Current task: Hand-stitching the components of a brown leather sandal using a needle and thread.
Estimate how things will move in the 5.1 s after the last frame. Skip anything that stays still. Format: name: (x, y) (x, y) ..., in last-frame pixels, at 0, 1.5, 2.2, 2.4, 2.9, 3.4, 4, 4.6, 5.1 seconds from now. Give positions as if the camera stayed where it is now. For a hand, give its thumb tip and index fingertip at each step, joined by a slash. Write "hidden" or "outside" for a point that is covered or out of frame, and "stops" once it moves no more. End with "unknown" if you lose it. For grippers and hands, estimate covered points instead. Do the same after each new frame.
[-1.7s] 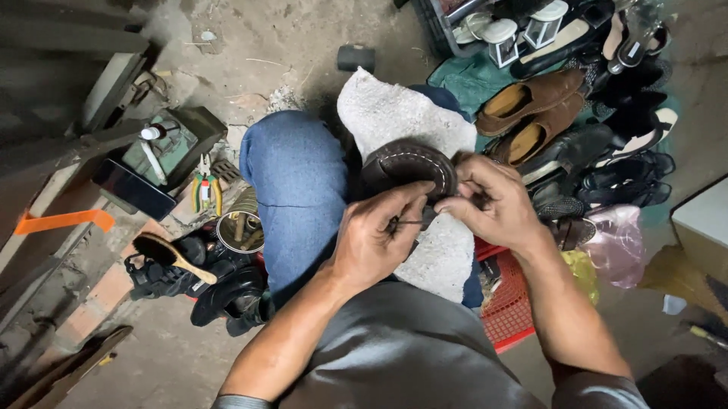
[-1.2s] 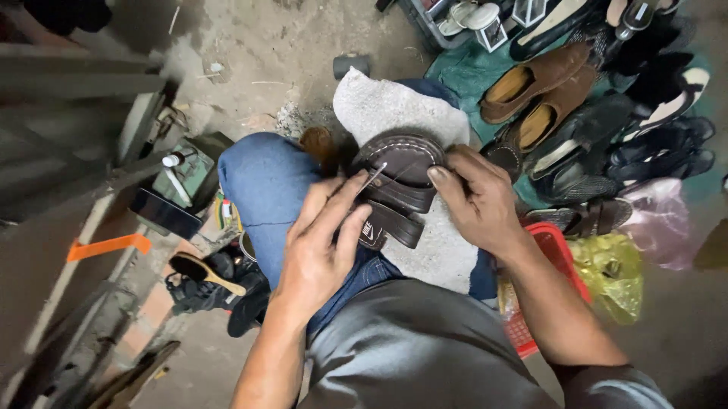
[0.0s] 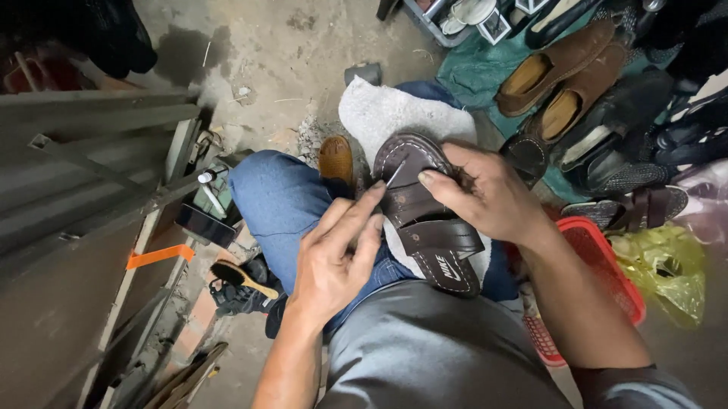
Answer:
dark brown leather sandal: (425, 212) (425, 223) (431, 235) (428, 235) (382, 214) (364, 230) (372, 228) (376, 233) (372, 234)
wooden-handled stitching awl: (381, 191) (376, 198) (386, 200) (365, 204) (332, 185) (320, 180) (332, 178) (326, 182) (279, 219)
dark stitching thread: hidden hidden hidden hidden hidden (397, 182) (374, 188) (337, 225) (329, 220)
left hand: (375, 218)/(384, 188) (376, 217)/(393, 176) (392, 211)/(411, 171) (379, 211)/(409, 182) (342, 191)/(352, 172) (325, 183)/(331, 185) (340, 186)/(338, 177) (341, 184)/(322, 196) (301, 212)/(282, 236)
right hand: (426, 176)/(437, 193) (421, 208)/(428, 177) (427, 212)/(434, 182) (422, 212)/(433, 187) (365, 210)/(377, 173) (434, 154)/(420, 142) (397, 204)/(385, 203) (379, 168)/(336, 156) (373, 171)/(344, 157)

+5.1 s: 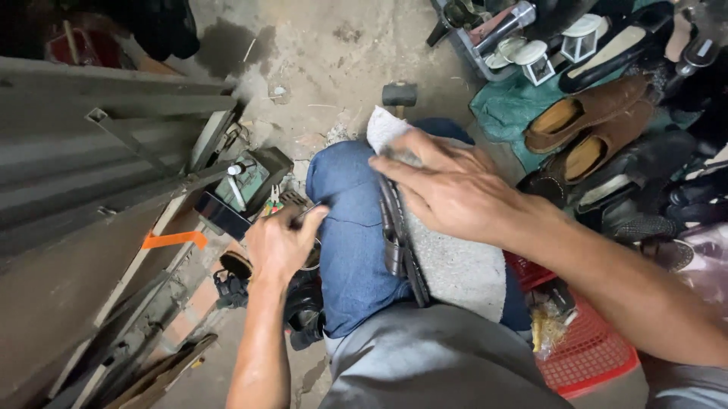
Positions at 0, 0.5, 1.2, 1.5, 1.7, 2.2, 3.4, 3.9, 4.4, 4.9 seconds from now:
dark brown leather sandal: (402, 239) (393, 234) (389, 232) (394, 237) (401, 231) (408, 223) (410, 225) (411, 221) stops
wooden-handled stitching awl: (305, 212) (332, 200) (353, 190) (361, 249) (367, 229) (389, 182) (375, 200) (383, 205) (380, 203) (377, 217)
dark stitching thread: (355, 222) (417, 181) (407, 166) (409, 170) hidden hidden (440, 179) (433, 178) (331, 205) (323, 208)
left hand: (328, 209)/(303, 230) (314, 182)/(349, 217) (361, 189)/(364, 171) (373, 225)/(370, 247) (378, 215)/(367, 240) (392, 179)/(390, 171) (394, 198)/(394, 178) (396, 194)/(402, 179) (395, 191)/(402, 176) (392, 199)/(401, 183)
right hand: (414, 179)/(386, 162) (492, 215)/(478, 226) (402, 195)/(391, 151) (396, 190)/(394, 156) (411, 184)/(414, 176) (427, 172)/(450, 196) (437, 168)/(433, 149) (504, 153)/(486, 177) (460, 191)/(457, 191) (408, 206)/(442, 223)

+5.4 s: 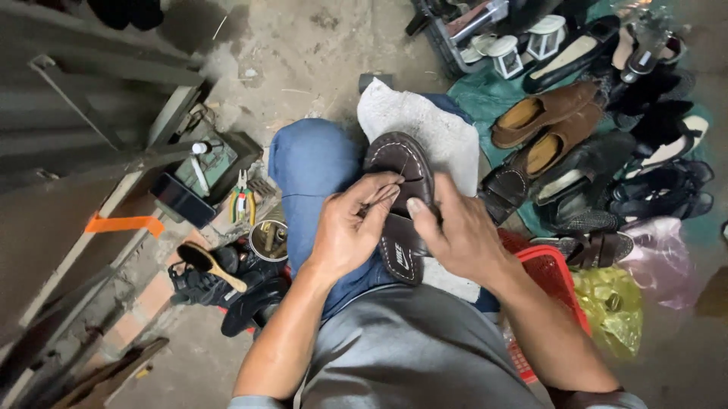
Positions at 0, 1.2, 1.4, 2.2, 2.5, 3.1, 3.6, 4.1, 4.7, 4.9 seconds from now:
dark brown leather sandal: (400, 209) (458, 223) (459, 221) (449, 219) (396, 224) (405, 215) (401, 205) (397, 216) stops
wooden-handled stitching awl: (371, 202) (438, 185) (439, 182) (410, 188) (341, 193) (359, 190) (351, 186) (357, 188) (345, 189) (342, 188)
left hand: (390, 193)/(403, 182) (427, 207)/(446, 178) (429, 202)/(448, 175) (397, 206)/(421, 172) (330, 213)/(349, 182) (353, 197)/(375, 171) (355, 191)/(378, 162) (355, 194)/(380, 162) (355, 191)/(379, 167) (356, 185)/(377, 167)
right hand: (417, 207)/(424, 199) (479, 210)/(478, 208) (479, 208)/(477, 206) (453, 216)/(453, 183) (376, 212)/(390, 196) (394, 207)/(399, 181) (395, 198)/(401, 172) (393, 202)/(402, 181) (393, 206)/(402, 180) (384, 210)/(399, 191)

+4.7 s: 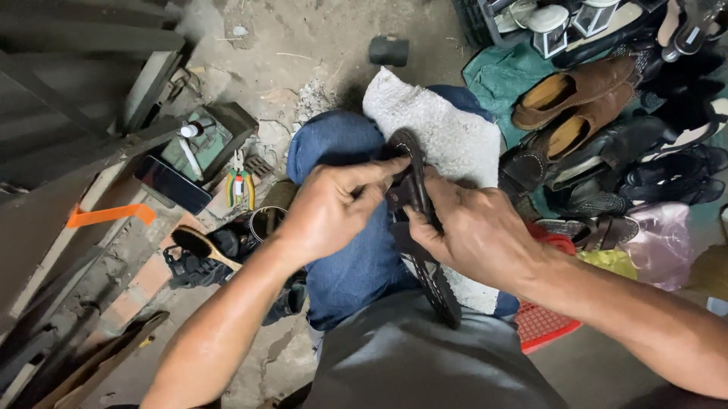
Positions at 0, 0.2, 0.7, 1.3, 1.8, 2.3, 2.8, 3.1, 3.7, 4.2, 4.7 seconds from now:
dark brown leather sandal: (416, 225) (422, 225) (407, 232) (404, 229) (410, 233) (408, 233) (409, 233) (410, 233) (412, 234) (415, 229) (414, 241)
wooden-handled stitching awl: (363, 190) (360, 189) (364, 172) (379, 170) (388, 171) (384, 168) (384, 168) (373, 169) (310, 168) (345, 184) (341, 189)
dark stitching thread: hidden hidden (431, 160) (426, 177) (447, 152) (421, 157) (422, 157) (398, 171) (358, 193) (374, 192) (374, 201)
left hand: (374, 192)/(402, 165) (376, 186)/(400, 165) (383, 179)/(382, 166) (386, 177)/(391, 174) (393, 179)/(396, 177) (385, 183)/(383, 168) (389, 177)/(387, 177) (393, 176)/(372, 181) (356, 170)/(302, 191) (329, 174)/(340, 215) (323, 167)/(350, 212)
right hand: (417, 210)/(428, 181) (407, 215)/(425, 193) (453, 157)/(461, 138) (453, 158)/(431, 173) (471, 126)/(448, 139) (426, 157)/(421, 142) (421, 164)/(413, 153) (434, 174)/(397, 132) (432, 166)/(385, 137) (476, 216)/(454, 205) (395, 183)/(387, 155)

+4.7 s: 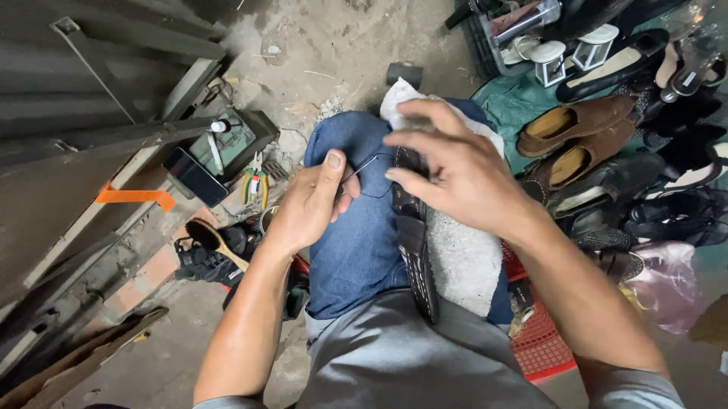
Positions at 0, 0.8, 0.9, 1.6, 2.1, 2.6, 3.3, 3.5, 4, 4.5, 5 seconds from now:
dark brown leather sandal: (413, 229) (409, 227) (409, 225) (432, 218) (434, 217) (416, 221) (402, 222) (407, 222) (408, 221) (417, 216) (436, 227)
wooden-handled stitching awl: (348, 177) (340, 197) (346, 202) (400, 151) (413, 174) (290, 235) (313, 199) (381, 190) (379, 207) (382, 200) (418, 248)
dark stitching thread: (379, 189) (375, 180) (375, 184) hidden hidden (356, 198) (430, 161) (432, 157) (319, 177) (326, 187) (326, 187)
left hand: (334, 152)/(354, 202) (369, 192)/(367, 199) (372, 203)/(369, 213) (418, 152)/(415, 144) (416, 167)/(427, 158) (311, 236)/(307, 249) (330, 200)/(320, 163) (379, 195)/(384, 176) (397, 193)/(407, 177) (402, 193)/(414, 181) (445, 232)/(458, 209)
right hand: (399, 173)/(393, 147) (405, 190)/(409, 140) (410, 195)/(417, 144) (459, 178)/(467, 191) (454, 174)/(464, 188) (413, 178)/(437, 185) (469, 167)/(481, 141) (430, 174)/(433, 165) (494, 184)/(485, 199) (458, 204)/(446, 184) (497, 211)/(449, 194)

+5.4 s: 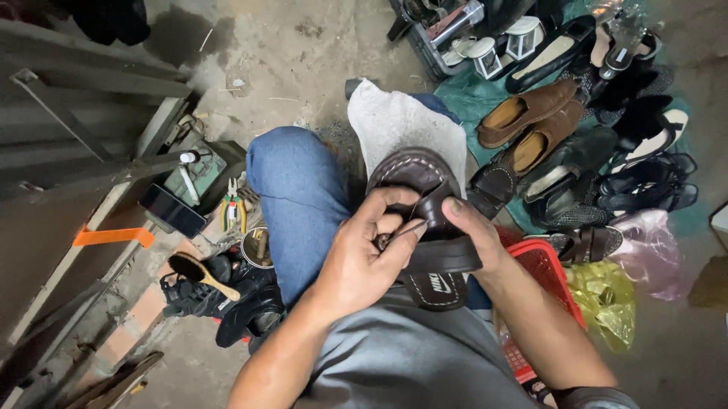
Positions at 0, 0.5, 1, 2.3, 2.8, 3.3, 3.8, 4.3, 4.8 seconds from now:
dark brown leather sandal: (423, 227) (431, 244) (444, 230) (415, 201) (362, 214) (384, 206) (391, 199) stops
wooden-handled stitching awl: (390, 239) (396, 247) (374, 197) (357, 169) (302, 158) (332, 172) (362, 167) (350, 157) (367, 158)
dark stitching thread: (293, 202) (293, 202) (293, 202) (293, 202) (293, 202) (293, 202) (426, 146) (426, 151) (425, 163)
left hand: (417, 230)/(421, 203) (416, 244)/(396, 232) (387, 208)/(384, 190) (384, 172)/(370, 172) (328, 166)/(322, 157) (357, 174)/(356, 169) (387, 169)/(378, 183) (372, 169)/(375, 171) (390, 170)/(391, 172)
right hand: (454, 208)/(425, 199) (439, 221)/(427, 231) (457, 206)/(443, 207) (414, 181)/(405, 170) (361, 203)/(363, 179) (458, 151)/(464, 125) (436, 169)/(433, 165) (434, 183)/(419, 149) (429, 193)/(414, 178)

